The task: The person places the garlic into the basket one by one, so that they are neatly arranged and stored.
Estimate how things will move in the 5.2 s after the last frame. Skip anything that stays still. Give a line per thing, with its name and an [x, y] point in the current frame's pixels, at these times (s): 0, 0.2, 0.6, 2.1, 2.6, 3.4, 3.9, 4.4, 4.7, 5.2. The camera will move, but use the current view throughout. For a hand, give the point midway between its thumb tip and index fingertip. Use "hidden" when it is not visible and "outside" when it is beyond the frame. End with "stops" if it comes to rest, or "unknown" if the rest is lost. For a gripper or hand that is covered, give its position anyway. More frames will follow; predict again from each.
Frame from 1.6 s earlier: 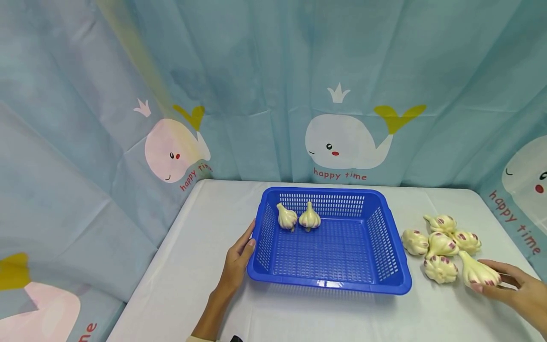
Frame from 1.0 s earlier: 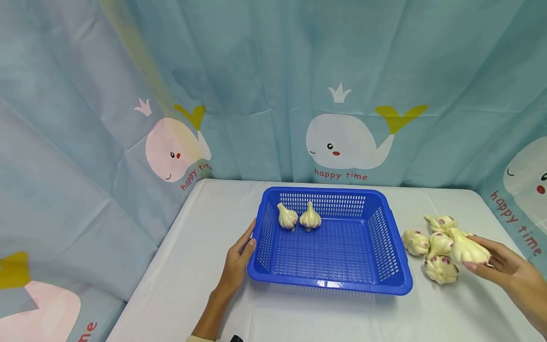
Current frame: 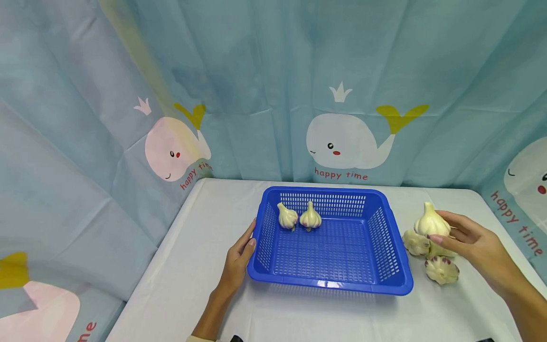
white garlic bulb: [432, 224] [424, 218] [413, 205] [377, 173] [366, 174] [349, 182] [339, 189] [335, 199] [333, 205] [330, 210]
right hand: [431, 223] [426, 218] [416, 205] [378, 175] [366, 175] [347, 184] [337, 191] [332, 202] [331, 208] [329, 213]

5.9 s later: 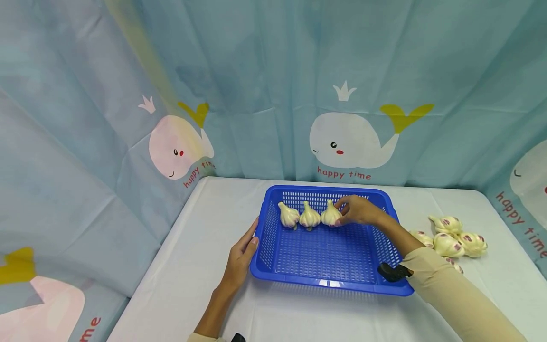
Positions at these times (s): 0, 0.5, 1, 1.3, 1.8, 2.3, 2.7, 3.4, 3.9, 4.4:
right hand: [330, 219] [329, 218] [331, 219] [330, 221] [331, 220] [334, 214] [341, 206] [365, 206] [394, 214] [417, 228]

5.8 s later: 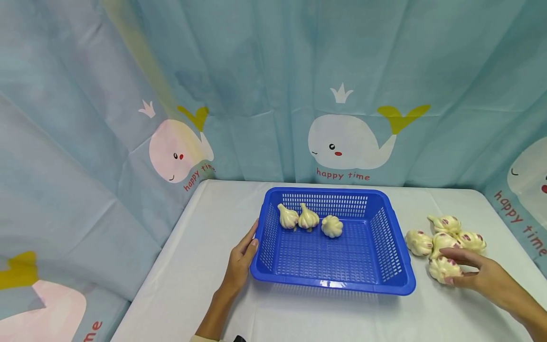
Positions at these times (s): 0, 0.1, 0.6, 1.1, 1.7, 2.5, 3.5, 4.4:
purple-streaked white garlic bulb: [444, 270] [445, 270] [445, 271] [447, 264] [450, 252] [446, 240] [429, 225] [407, 209]
right hand: [440, 267] [440, 269] [441, 275] [440, 262] [446, 247] [442, 238] [431, 224] [413, 211]

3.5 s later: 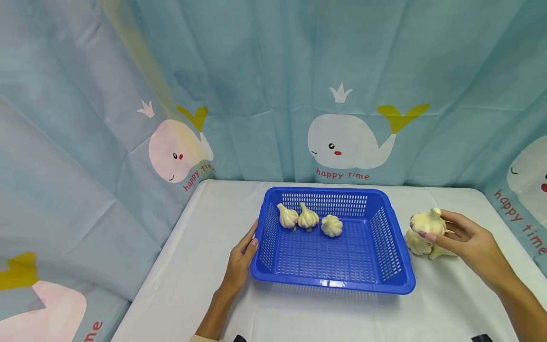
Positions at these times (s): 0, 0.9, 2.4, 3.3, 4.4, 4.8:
purple-streaked white garlic bulb: [428, 224] [407, 209] [373, 187] [355, 183] [348, 201] [349, 207]
right hand: [431, 223] [412, 210] [376, 186] [353, 183] [347, 203] [350, 207]

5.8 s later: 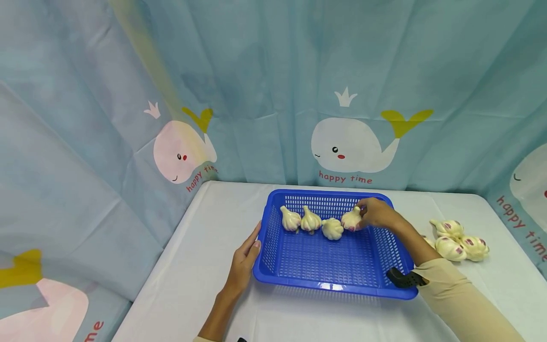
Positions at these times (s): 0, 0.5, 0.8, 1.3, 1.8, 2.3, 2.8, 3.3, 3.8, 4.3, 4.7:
right hand: [352, 221] [352, 221] [351, 216] [355, 205] [370, 202] [403, 208] [429, 221] [455, 230] [483, 237] stops

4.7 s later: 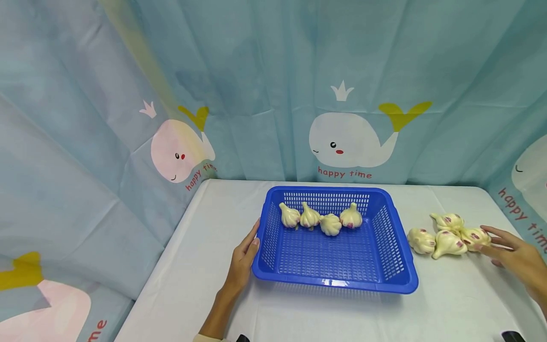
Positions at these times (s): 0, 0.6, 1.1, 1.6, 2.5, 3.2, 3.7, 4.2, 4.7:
purple-streaked white garlic bulb: [477, 239] [477, 239] [478, 239] [485, 234] [463, 218] [436, 208] [420, 197] [403, 191] [383, 185]
right hand: [482, 234] [482, 234] [483, 236] [492, 233] [470, 218] [438, 208] [422, 200] [406, 192] [385, 187]

